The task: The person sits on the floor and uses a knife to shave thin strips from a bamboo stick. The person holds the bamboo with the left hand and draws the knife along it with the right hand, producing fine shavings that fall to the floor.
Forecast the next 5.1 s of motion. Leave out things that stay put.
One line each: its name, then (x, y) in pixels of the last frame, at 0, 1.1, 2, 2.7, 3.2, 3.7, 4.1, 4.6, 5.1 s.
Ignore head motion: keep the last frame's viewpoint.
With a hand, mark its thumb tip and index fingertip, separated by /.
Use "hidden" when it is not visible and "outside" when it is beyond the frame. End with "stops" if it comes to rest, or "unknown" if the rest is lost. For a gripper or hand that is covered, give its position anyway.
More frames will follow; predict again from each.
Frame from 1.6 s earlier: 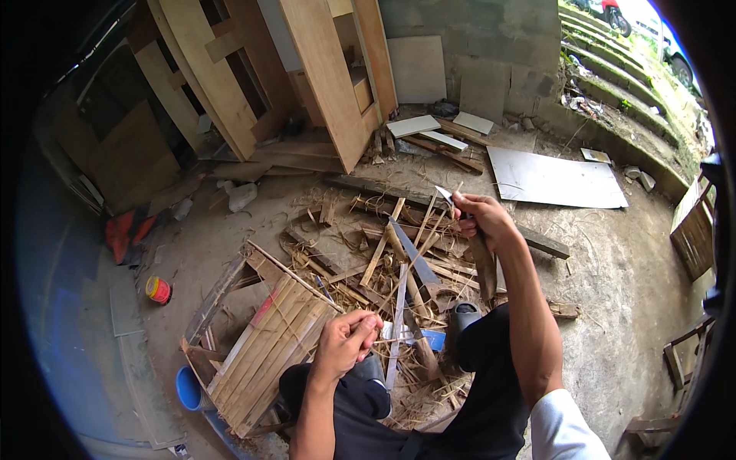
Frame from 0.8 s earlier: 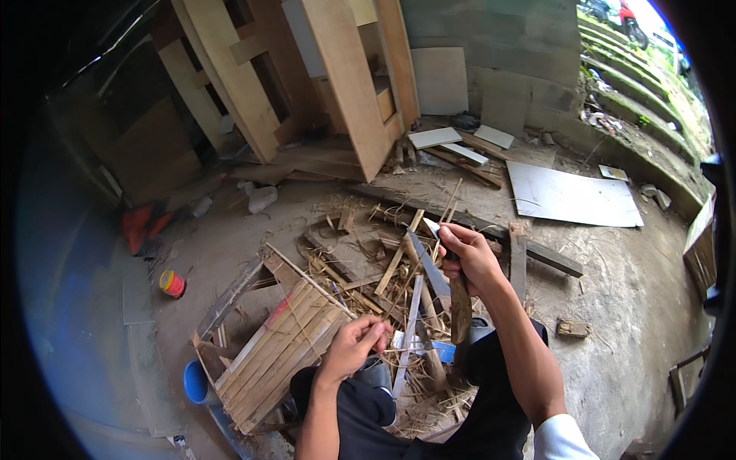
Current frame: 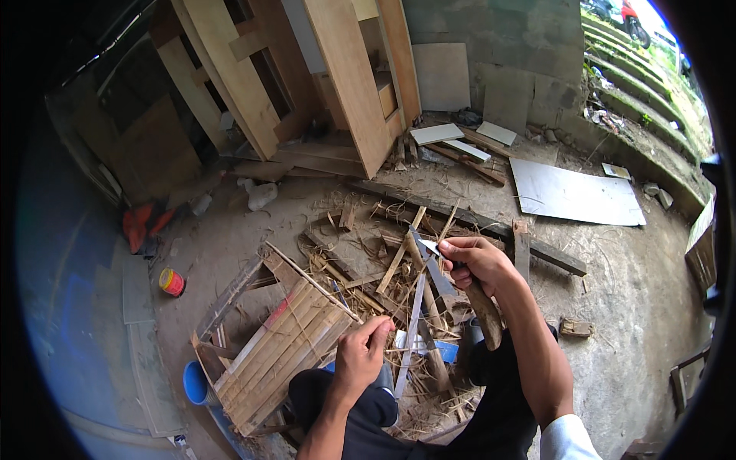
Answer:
knife with long wooden handle: (470, 286) (509, 257) (435, 312) (505, 248) (441, 317) (497, 240) (437, 314) (473, 245) (432, 307)
thin bamboo stick: (424, 267) (397, 263) (401, 252) (414, 268) (404, 259) (408, 270) (403, 259) (412, 270) (413, 257)
left hand: (387, 325)/(387, 324) (367, 321)/(373, 328) (375, 316)/(385, 324) (378, 324)/(386, 336) (376, 320)/(383, 331) (375, 327)/(381, 340) (374, 320)/(384, 331) (386, 326)/(392, 339) (392, 311)/(397, 321)
right hand: (451, 238)/(454, 252) (499, 211)/(494, 222) (405, 263)/(393, 271) (498, 201)/(487, 200) (409, 271)/(401, 283) (493, 194)/(484, 194) (403, 270)/(395, 280) (464, 206)/(458, 215) (409, 262)/(402, 272)

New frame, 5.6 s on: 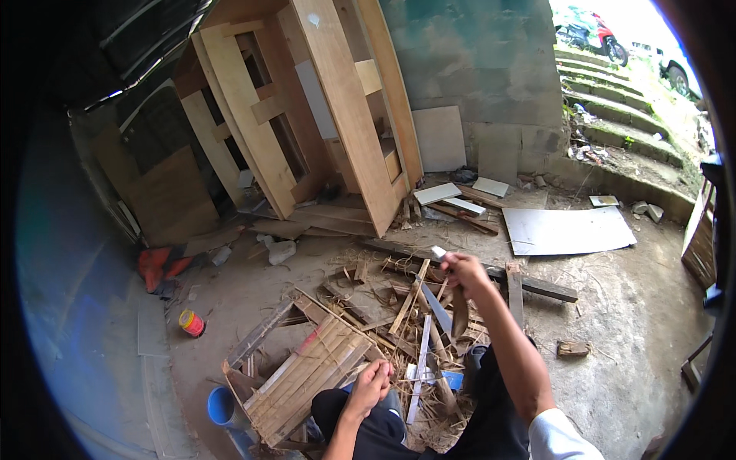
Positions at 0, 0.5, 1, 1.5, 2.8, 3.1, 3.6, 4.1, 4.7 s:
knife with long wooden handle: (457, 289) (448, 319) (470, 311) (453, 338) (440, 310) (428, 328) (474, 283) (441, 318) (441, 312)
thin bamboo stick: (419, 313) (362, 263) (381, 296) (367, 312) (413, 294) (407, 285) (424, 289) (411, 293) (414, 290)
left hand: (386, 362)/(390, 371) (400, 287)/(398, 284) (332, 290)/(332, 290) (324, 289)/(329, 285) (401, 320)/(407, 321) (391, 319)/(391, 317) (398, 329)/(398, 326) stops
right hand: (447, 254)/(442, 262) (418, 297)/(422, 296) (437, 299)/(438, 290) (420, 331)/(416, 317) (429, 272)/(421, 273) (410, 292)/(404, 299) (468, 247)/(461, 246) (427, 283)/(424, 290) (420, 283)/(418, 292)

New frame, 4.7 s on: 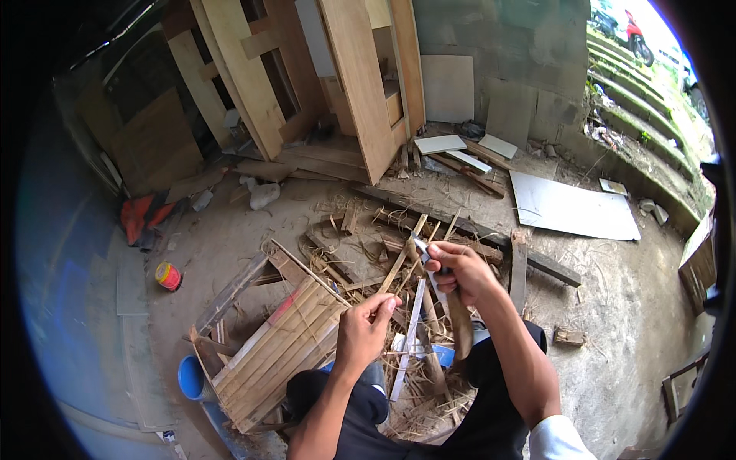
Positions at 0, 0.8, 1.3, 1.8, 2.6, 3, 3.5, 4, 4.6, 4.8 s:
knife with long wooden handle: (451, 290) (434, 306) (458, 278) (438, 310) (496, 260) (441, 312) (503, 256) (440, 312) (433, 322) (443, 312)
thin bamboo stick: (419, 258) (401, 251) (415, 264) (409, 255) (398, 261) (413, 256) (402, 259) (412, 259) stops
left hand: (392, 300)/(397, 299) (376, 296)/(383, 299) (394, 304)/(396, 305) (386, 302)/(390, 305) (378, 309)/(385, 315) (387, 300)/(390, 303) (379, 306)/(382, 310) (389, 299)/(385, 292) stops
right hand: (428, 250)/(425, 261) (424, 261)/(410, 259) (451, 229)/(448, 235) (418, 262)/(405, 267) (488, 218)/(477, 215) (413, 267)/(401, 272) (501, 212)/(493, 212) (419, 264)/(408, 270) (414, 273)/(405, 277) (416, 267)/(414, 277)

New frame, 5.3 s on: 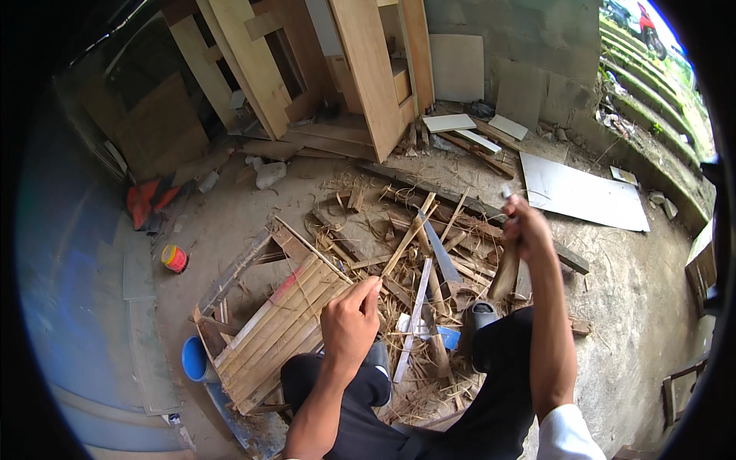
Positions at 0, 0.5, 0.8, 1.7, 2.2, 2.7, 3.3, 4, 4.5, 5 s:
knife with long wooden handle: (511, 243) (453, 287) (475, 266) (509, 232) (499, 241) (476, 264) (462, 274) (444, 291) (482, 270) (481, 263)
thin bamboo stick: (408, 240) (416, 244) (425, 247) (401, 249) (411, 250) (428, 256) (426, 242) (418, 243) (412, 236) (434, 245)
left hand: (379, 286)/(377, 278) (388, 284)/(385, 279) (396, 286)/(394, 280) (378, 291)/(380, 292) (378, 289)/(375, 285) (392, 291)/(392, 287) (396, 284)/(393, 277) (387, 283)/(383, 281) (383, 285)/(379, 284) (396, 285)/(396, 286)
right hand: (504, 195)/(497, 200) (428, 241)/(421, 250) (453, 221)/(450, 228) (500, 190)/(492, 197) (492, 195)/(483, 196) (471, 212)/(468, 218) (443, 229)/(438, 234) (423, 242)/(422, 253) (474, 222)/(462, 222) (485, 203)/(482, 203)

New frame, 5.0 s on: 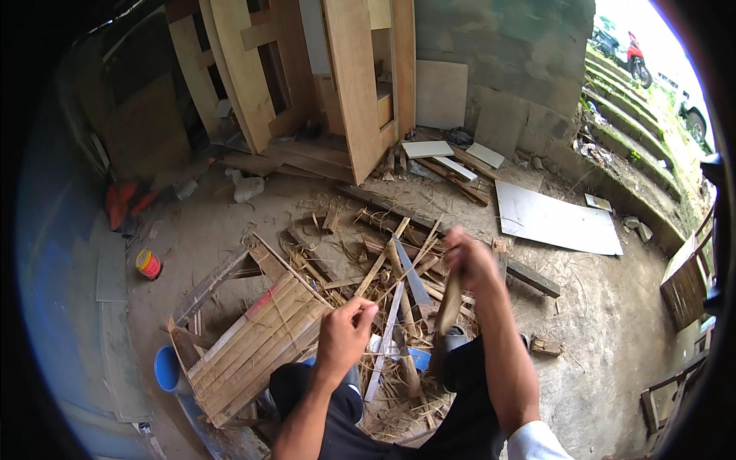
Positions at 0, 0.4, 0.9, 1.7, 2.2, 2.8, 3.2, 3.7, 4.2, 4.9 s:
knife with long wooden handle: (453, 287) (442, 309) (392, 315) (413, 311) (401, 326) (469, 264) (416, 315) (457, 278) (417, 315) (417, 317)
thin bamboo stick: (408, 269) (380, 248) (384, 251) (389, 259) (381, 258) (385, 269) (389, 267) (387, 283) (390, 264) (386, 266)
left hand: (371, 306)/(370, 307) (356, 297)/(364, 300) (360, 298)/(363, 300) (366, 303)/(362, 301) (354, 305)/(351, 300) (354, 311)/(352, 305) (360, 309)/(358, 307) (356, 316)/(356, 319) (361, 309)/(362, 313) (359, 309)/(363, 317)
right hand: (459, 230)/(455, 230) (406, 285)/(412, 270) (380, 262)/(370, 268) (400, 257)/(393, 273) (375, 279)/(362, 281) (473, 222)/(463, 222) (398, 262)/(387, 270) (459, 228)/(452, 235) (395, 267)/(390, 278) (398, 267)/(386, 275)

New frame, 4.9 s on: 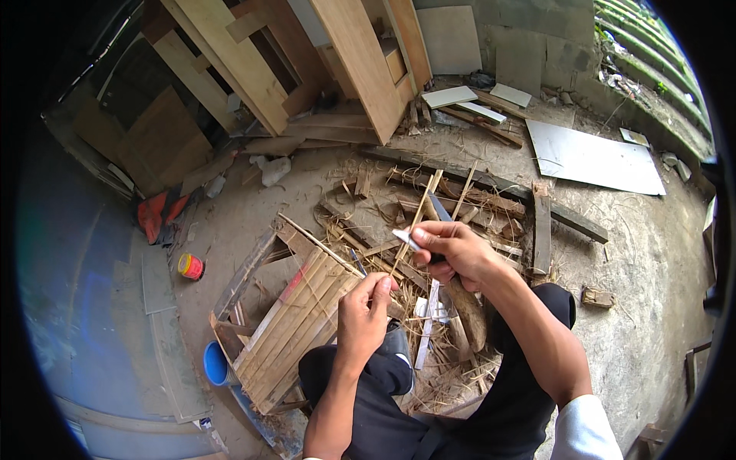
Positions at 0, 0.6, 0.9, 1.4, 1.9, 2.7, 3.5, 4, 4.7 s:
knife with long wooden handle: (452, 281) (456, 283) (516, 213) (462, 272) (494, 246) (427, 291) (477, 241) (463, 275) (495, 235)
thin bamboo stick: (412, 227) (417, 232) (412, 237) (418, 228) (396, 218) (361, 267) (417, 220) (390, 179) (446, 224)
left hand: (387, 279)/(393, 286) (392, 281)/(398, 292) (386, 289)/(394, 302) (393, 279)/(397, 288) (381, 277)/(389, 281) (381, 263)/(377, 257) (349, 270)/(355, 266) (388, 275)/(391, 272) (400, 296)/(403, 293)
right hand: (424, 227)/(413, 237) (421, 232)/(413, 247) (507, 161)/(494, 167) (429, 224)/(429, 237) (479, 195)/(468, 200) (412, 236)/(396, 236) (466, 182)/(457, 193) (436, 219)/(424, 225) (472, 180)/(464, 195)

